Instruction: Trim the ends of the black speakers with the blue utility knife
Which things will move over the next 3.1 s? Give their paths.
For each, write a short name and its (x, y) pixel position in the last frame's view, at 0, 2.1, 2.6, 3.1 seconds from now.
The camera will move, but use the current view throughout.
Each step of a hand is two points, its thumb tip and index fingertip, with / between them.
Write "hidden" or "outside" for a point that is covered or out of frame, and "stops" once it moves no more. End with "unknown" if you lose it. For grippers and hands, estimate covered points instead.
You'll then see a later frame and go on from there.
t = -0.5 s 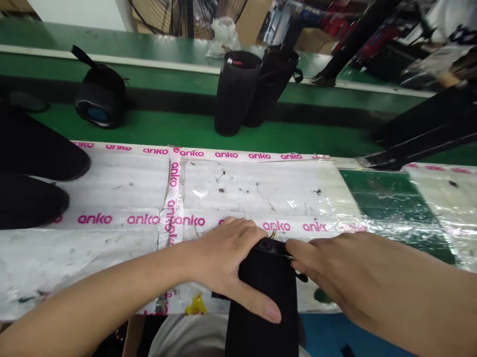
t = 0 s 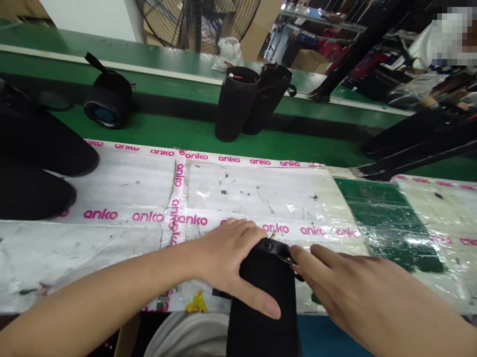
black cylindrical fabric speaker with strap: (264, 302) (267, 316) (273, 326) (302, 325)
blue utility knife: (291, 263) (285, 249) hidden hidden
left hand: (281, 332)/(257, 250) (296, 326)/(256, 254) (287, 327)/(253, 252) (302, 341)/(275, 247)
right hand: (334, 275)/(293, 262) (335, 267)/(309, 269) unknown

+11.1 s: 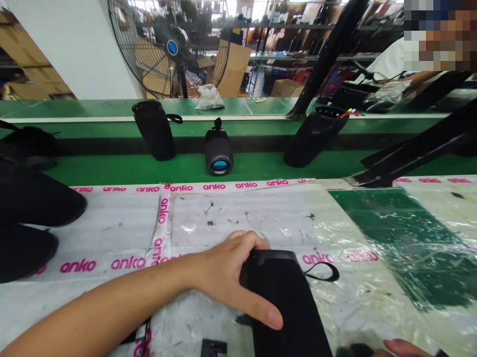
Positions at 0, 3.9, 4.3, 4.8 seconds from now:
black cylindrical fabric speaker with strap: (287, 307) outside outside outside
left hand: (291, 351)/(265, 260) outside/(270, 336) outside/(273, 338) outside/(273, 340)

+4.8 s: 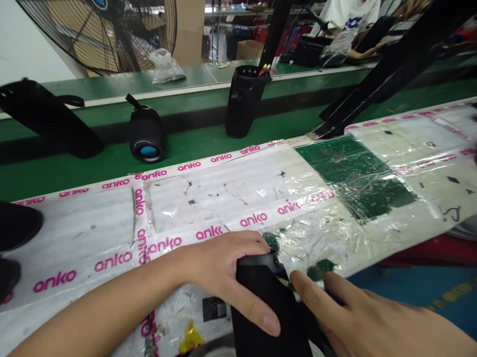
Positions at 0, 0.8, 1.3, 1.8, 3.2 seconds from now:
black cylindrical fabric speaker with strap: (268, 312) (262, 328) (262, 324) (261, 321) (259, 318)
blue utility knife: (289, 285) (288, 278) (314, 281) (281, 272) (282, 280)
left hand: (277, 349)/(259, 281) (261, 344)/(269, 295) (260, 337)/(275, 288) (270, 345)/(272, 288) (261, 343)/(267, 294)
right hand: (305, 303)/(281, 269) (328, 293)/(283, 273) (334, 314)/(281, 280) (327, 290)/(292, 284) (303, 289)/(279, 268)

